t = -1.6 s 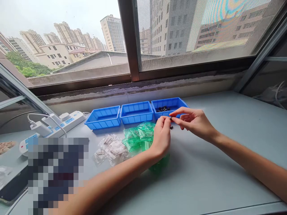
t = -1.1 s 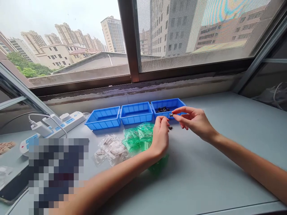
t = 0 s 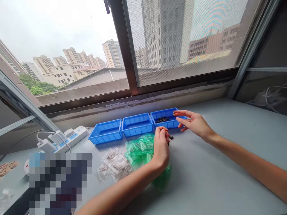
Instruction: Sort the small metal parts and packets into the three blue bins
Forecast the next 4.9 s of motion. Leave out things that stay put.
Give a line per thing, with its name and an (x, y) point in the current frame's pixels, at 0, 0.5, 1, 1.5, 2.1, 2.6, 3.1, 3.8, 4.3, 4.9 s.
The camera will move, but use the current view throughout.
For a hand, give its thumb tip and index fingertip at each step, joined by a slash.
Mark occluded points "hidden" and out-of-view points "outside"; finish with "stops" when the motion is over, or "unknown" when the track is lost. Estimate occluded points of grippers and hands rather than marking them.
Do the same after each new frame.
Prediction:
small black metal part: (171, 138) (171, 137) (169, 131) (168, 128) (166, 129) (166, 128) (166, 130) (169, 123) hidden hidden
left hand: (163, 131)/(167, 133) (163, 131)/(167, 134) (164, 132)/(167, 135) (168, 125)/(167, 138) (167, 126)/(166, 139) (167, 127)/(166, 135) (167, 124)/(166, 136) (163, 131)/(168, 137) stops
right hand: (173, 119)/(172, 114) (173, 137)/(170, 138) (171, 132)/(168, 132) (166, 130)/(166, 129) (166, 129)/(164, 129) (166, 129)/(165, 129) (164, 133)/(163, 132) (168, 122)/(167, 124) (168, 125)/(168, 126) (167, 130)/(163, 127)

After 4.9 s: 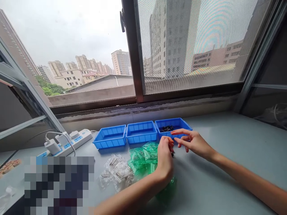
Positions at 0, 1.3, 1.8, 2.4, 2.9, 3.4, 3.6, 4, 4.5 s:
small black metal part: hidden (174, 146) (173, 137) (172, 138) (173, 138) (173, 138) (172, 138) hidden hidden
left hand: (168, 139)/(171, 145) (167, 140)/(172, 146) (168, 137)/(171, 144) (174, 138)/(173, 148) (172, 135)/(172, 143) (170, 136)/(172, 143) (172, 136)/(173, 146) (171, 139)/(174, 146) (169, 139)/(174, 146)
right hand: (172, 139)/(169, 136) (174, 146)/(173, 146) (174, 138)/(171, 137) (172, 140)/(171, 141) (171, 139)/(171, 140) (170, 141)/(172, 140) (172, 138)/(170, 140) (174, 134)/(174, 135) (178, 136)/(176, 136)

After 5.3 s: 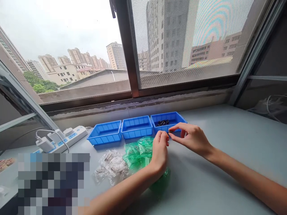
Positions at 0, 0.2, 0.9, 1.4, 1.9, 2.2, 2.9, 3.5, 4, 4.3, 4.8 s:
left hand: (164, 133)/(166, 141) (164, 133)/(166, 141) (163, 130)/(167, 139) (164, 133)/(167, 141) (163, 131)/(165, 140) (164, 131)/(165, 140) (163, 133)/(165, 140) (159, 131)/(162, 140) (161, 132)/(163, 140) (160, 134)/(163, 142) (162, 139)/(165, 142)
right hand: (170, 132)/(170, 133) (169, 131)/(169, 132) (168, 134)/(164, 134) (168, 135)/(163, 137) (165, 135)/(165, 136) (165, 135)/(165, 134) (168, 129)/(165, 126) (167, 149)/(160, 139) (165, 144)/(164, 144) (166, 144)/(164, 145) (165, 146)/(170, 147)

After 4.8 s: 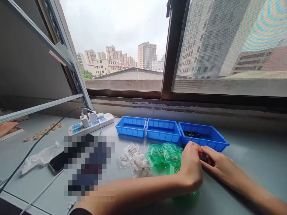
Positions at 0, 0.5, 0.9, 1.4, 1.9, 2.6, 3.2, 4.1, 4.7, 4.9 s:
small black metal part: hidden hidden hidden hidden hidden hidden hidden (200, 153) (204, 143) (202, 144)
left hand: (194, 149)/(199, 153) (194, 149)/(199, 154) (194, 149)/(200, 153) (195, 148)/(201, 153) (195, 149)/(201, 154) (196, 148)/(201, 153) (195, 147)/(201, 153) (195, 146)/(199, 153) (204, 141)/(201, 153) (202, 142)/(201, 153)
right hand: (193, 156)/(198, 160) (197, 156)/(200, 163) (197, 158)/(198, 163) (196, 158)/(202, 165) (196, 161)/(200, 164) (196, 159)/(200, 162) (196, 159)/(200, 163) (199, 152)/(196, 151) (206, 144)/(198, 144) (203, 144)/(198, 146)

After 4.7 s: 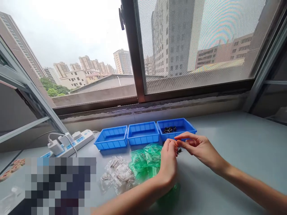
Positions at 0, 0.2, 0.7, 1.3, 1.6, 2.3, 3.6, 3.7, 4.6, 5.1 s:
small black metal part: (179, 150) (179, 150) (179, 150) (179, 150) (179, 150) (179, 150) (178, 147) (178, 147) (178, 138) (177, 139)
left hand: (175, 139)/(176, 150) (175, 139)/(176, 150) (175, 135)/(173, 147) (173, 141)/(175, 149) (173, 141)/(175, 150) (174, 142)/(176, 149) (171, 144)/(176, 149) (172, 144)/(176, 149) (175, 141)/(178, 146) (177, 139)/(177, 146)
right hand: (175, 142)/(173, 142) (173, 143)/(173, 144) (172, 145)/(171, 143) (174, 143)/(170, 141) (174, 142)/(172, 142) (176, 137)/(174, 138) (180, 148)/(178, 149) (180, 147)/(177, 148) (178, 135)/(176, 138) (178, 139)/(175, 138)

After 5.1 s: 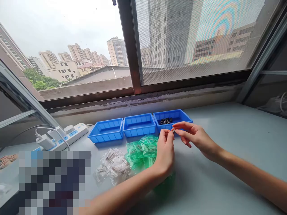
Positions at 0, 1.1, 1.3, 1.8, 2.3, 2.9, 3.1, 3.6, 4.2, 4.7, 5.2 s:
small black metal part: hidden hidden hidden hidden hidden hidden hidden hidden (171, 144) (173, 138) (173, 138)
left hand: (172, 130)/(172, 137) (171, 133)/(169, 137) (169, 133)/(170, 137) (166, 134)/(170, 135) (167, 135)/(171, 136) (166, 132)/(167, 141) (166, 133)/(168, 141) (167, 136)/(170, 141) (166, 135)/(168, 140) (167, 131)/(168, 138) (171, 130)/(169, 139)
right hand: (173, 130)/(170, 129) (168, 140)/(169, 135) (169, 138)/(168, 134) (174, 126)/(172, 128) (175, 124)/(175, 122) (170, 149)/(164, 138) (169, 153)/(166, 145) (171, 143)/(171, 144) (174, 143)/(171, 144) (175, 139)/(171, 139) (175, 138)/(172, 140)

